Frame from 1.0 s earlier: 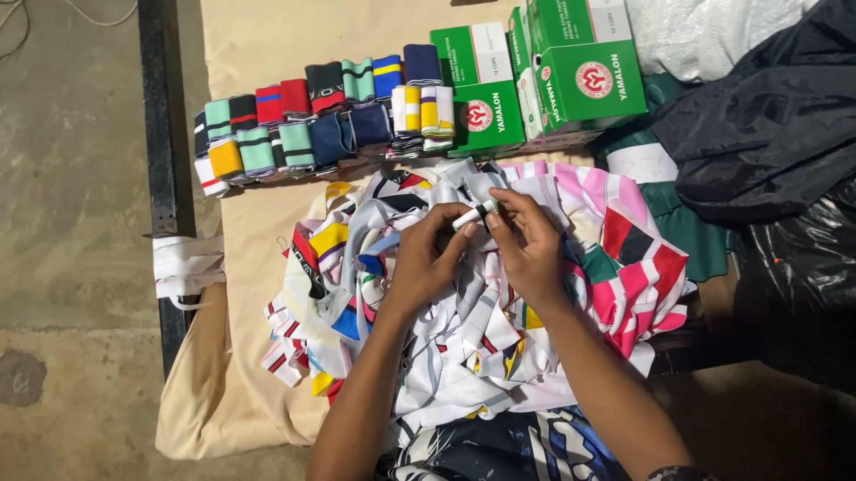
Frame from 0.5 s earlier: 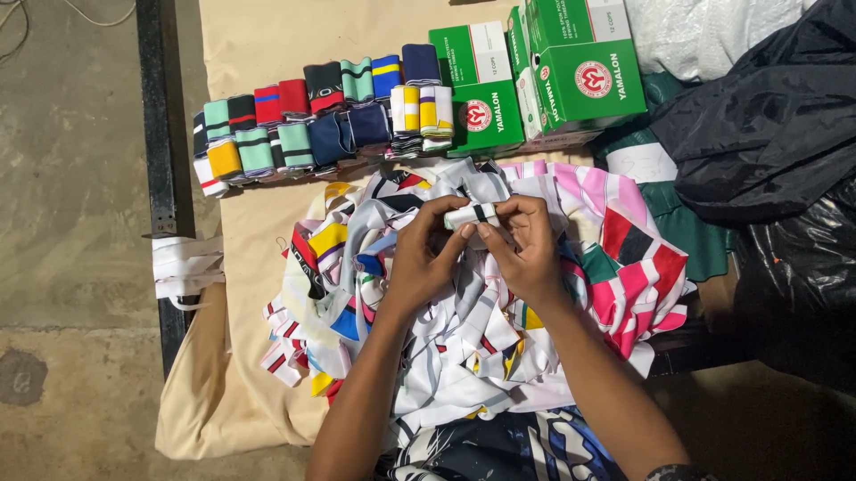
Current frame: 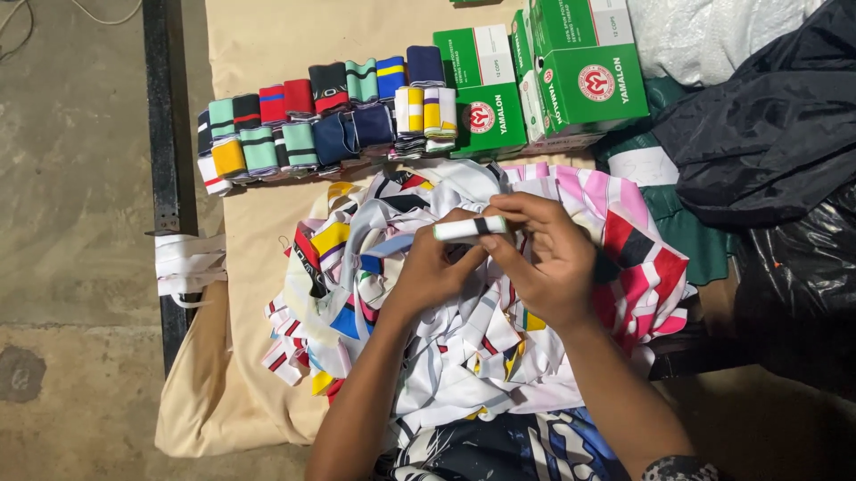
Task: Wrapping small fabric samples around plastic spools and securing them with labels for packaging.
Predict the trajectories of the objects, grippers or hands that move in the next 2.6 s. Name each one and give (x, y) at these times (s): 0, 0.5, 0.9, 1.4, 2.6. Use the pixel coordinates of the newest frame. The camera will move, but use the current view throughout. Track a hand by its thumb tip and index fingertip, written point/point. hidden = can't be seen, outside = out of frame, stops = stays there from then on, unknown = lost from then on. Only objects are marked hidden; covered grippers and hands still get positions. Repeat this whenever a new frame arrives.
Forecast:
white fabric strip roll with black stripe and mint edge: (469, 228) (512, 279) (469, 283) (473, 241) (478, 213)
left hand: (490, 247)/(489, 232) (453, 229)/(453, 220) (390, 222)/(410, 171) (406, 204)/(400, 189) (466, 234)/(443, 182)
right hand: (488, 237)/(501, 199) (527, 290)/(531, 236) (490, 293)/(475, 255) (483, 238)/(479, 210) (487, 220)/(507, 196)

